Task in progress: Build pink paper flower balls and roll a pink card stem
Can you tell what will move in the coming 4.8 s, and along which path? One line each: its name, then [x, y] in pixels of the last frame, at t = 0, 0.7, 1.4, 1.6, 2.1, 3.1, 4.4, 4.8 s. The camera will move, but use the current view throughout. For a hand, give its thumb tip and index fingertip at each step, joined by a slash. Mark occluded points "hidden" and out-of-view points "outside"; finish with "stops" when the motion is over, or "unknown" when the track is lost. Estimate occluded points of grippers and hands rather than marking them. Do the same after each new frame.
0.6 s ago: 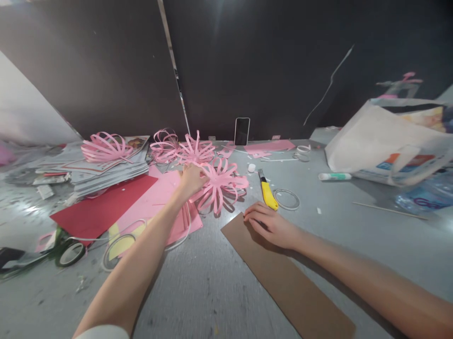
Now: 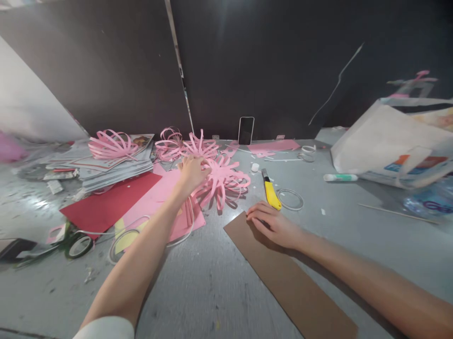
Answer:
pink paper flower ball: [222, 181] [211, 180] stops
left hand: [208, 169]/[207, 167] [222, 180]/[231, 177] [208, 235]/[218, 237] [176, 226]/[182, 224] [166, 230]/[167, 228] [178, 224]/[180, 226] [167, 213]/[173, 220] [154, 187]/[144, 199]
right hand: [253, 221]/[247, 224] [260, 207]/[253, 211] [249, 174]/[245, 181] [257, 208]/[253, 213] [259, 220]/[256, 227] stops

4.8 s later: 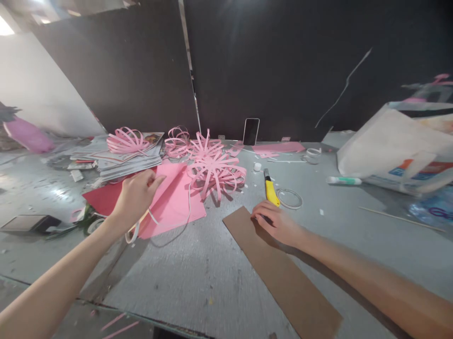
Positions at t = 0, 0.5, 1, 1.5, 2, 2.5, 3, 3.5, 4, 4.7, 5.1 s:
pink card sheet: [164, 185] [145, 171] [244, 267] [247, 243] [243, 246] [247, 246] [260, 241] [248, 269] [215, 277] [246, 274] [266, 239]
left hand: [162, 177]/[152, 188] [131, 149]/[121, 166] outside/[281, 333] [254, 311]/[267, 314] [264, 319]/[272, 316] [262, 316]/[268, 314] [260, 311]/[267, 306] [209, 293]/[215, 300] [267, 317]/[268, 299] [247, 315]/[287, 318] [275, 293]/[300, 292]
right hand: [256, 215]/[252, 221] [256, 215]/[253, 221] [256, 215]/[253, 222] [260, 212]/[259, 210] [285, 191]/[279, 207] [283, 200]/[297, 215] [300, 202]/[310, 215] [311, 261]/[297, 256] [269, 293]/[262, 284] outside/[280, 329] [270, 218]/[263, 204]

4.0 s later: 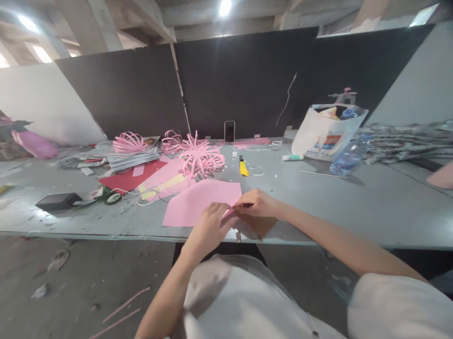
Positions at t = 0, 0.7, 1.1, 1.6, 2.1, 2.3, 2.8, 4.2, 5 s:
pink card sheet: [203, 202] [221, 201] [239, 194] [247, 183] [247, 186] [249, 187] [247, 187] [235, 172] [235, 170]
yellow utility knife: [243, 167] [243, 167] [243, 167] [246, 163] [248, 164] [248, 164] [254, 162] [266, 160] [266, 160]
left hand: [233, 217]/[234, 211] [226, 231]/[249, 226] [242, 217]/[258, 216] [251, 203]/[261, 201] [245, 204]/[261, 204] [259, 212]/[269, 205] [261, 213]/[268, 201] [245, 191]/[247, 189] [242, 182]/[246, 181]
right hand: [236, 209]/[233, 211] [240, 226]/[243, 227] [243, 184]/[239, 178] [254, 174]/[250, 172] [262, 172]/[258, 170] [259, 176]/[251, 170] [257, 173]/[254, 170] [244, 184]/[243, 187] [247, 179]/[242, 177]

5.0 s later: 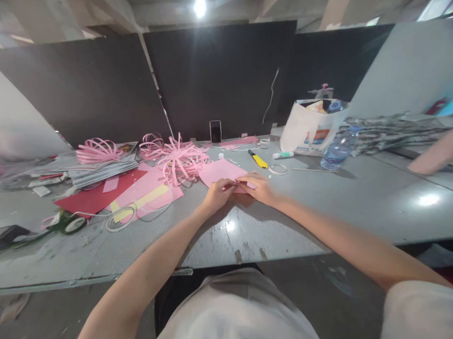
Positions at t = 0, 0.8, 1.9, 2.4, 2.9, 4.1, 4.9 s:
right hand: [240, 183]/[234, 182] [240, 184]/[235, 183] [241, 184]/[239, 186] [241, 183]/[238, 184] [241, 187]/[235, 188] [237, 191]/[239, 191] [236, 189]/[240, 190]

